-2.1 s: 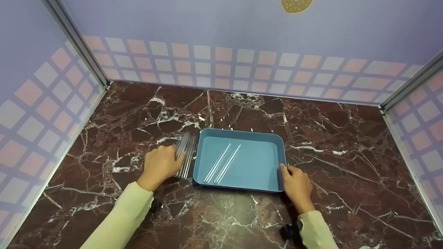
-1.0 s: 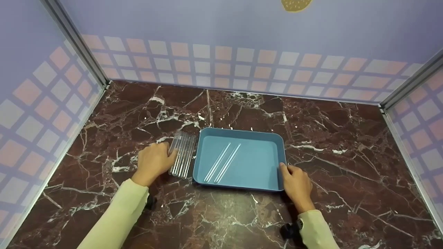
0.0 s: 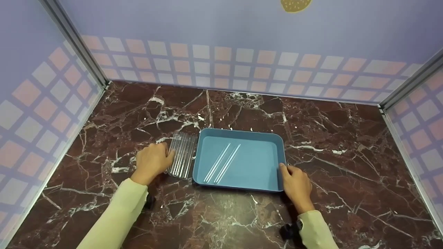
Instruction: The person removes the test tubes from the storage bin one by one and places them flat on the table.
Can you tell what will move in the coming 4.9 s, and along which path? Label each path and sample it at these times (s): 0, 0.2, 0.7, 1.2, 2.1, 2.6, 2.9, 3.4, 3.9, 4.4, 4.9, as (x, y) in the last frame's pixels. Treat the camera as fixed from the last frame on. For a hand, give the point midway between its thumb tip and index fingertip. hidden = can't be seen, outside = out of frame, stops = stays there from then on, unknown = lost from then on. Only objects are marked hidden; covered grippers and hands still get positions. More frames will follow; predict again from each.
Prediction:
left hand: (167, 152) (167, 152) (169, 152) (176, 154) (192, 151) (201, 154) (205, 155) (212, 160) stops

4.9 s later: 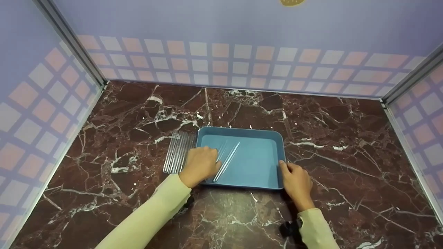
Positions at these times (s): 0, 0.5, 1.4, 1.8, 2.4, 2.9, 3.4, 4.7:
clear test tube: (218, 157) (216, 155) (208, 152) (202, 153) (191, 150) (181, 149) (171, 146) (163, 147)
left hand: (212, 159) (209, 157) (202, 158) (196, 158) (186, 155) (176, 154) (168, 150) (159, 148)

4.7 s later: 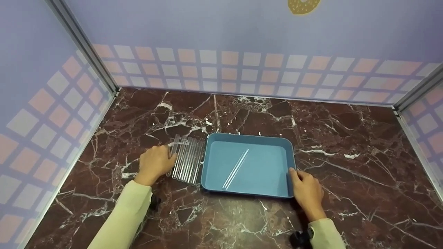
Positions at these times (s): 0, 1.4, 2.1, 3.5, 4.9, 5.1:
left hand: (168, 154) (167, 154) (173, 152) (188, 154) (214, 152) (217, 153)

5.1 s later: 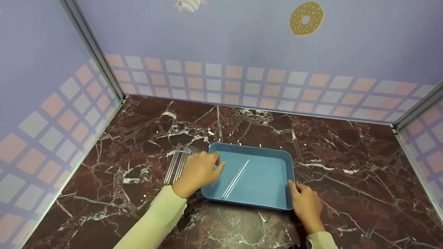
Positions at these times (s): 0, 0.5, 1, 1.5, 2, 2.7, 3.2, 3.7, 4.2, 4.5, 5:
clear test tube: (235, 179) (235, 179) (235, 179) (235, 179) (236, 179) (235, 178) (236, 178) (236, 177) (234, 174) (230, 173) (226, 167)
left hand: (218, 162) (223, 166) (226, 170) (229, 176) (230, 178) (231, 181) (230, 181) (229, 180) (227, 178) (223, 177) (217, 174)

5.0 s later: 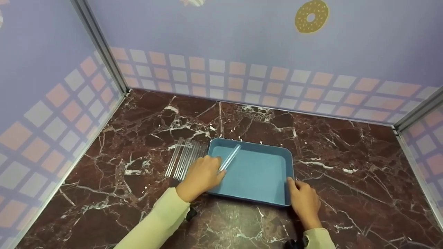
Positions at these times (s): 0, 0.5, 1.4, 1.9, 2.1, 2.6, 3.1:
clear test tube: (226, 162) (216, 159) (196, 151) (187, 152) (183, 153) (174, 156) (174, 156)
left hand: (218, 168) (208, 167) (189, 161) (182, 160) (180, 160) (173, 159) (174, 159)

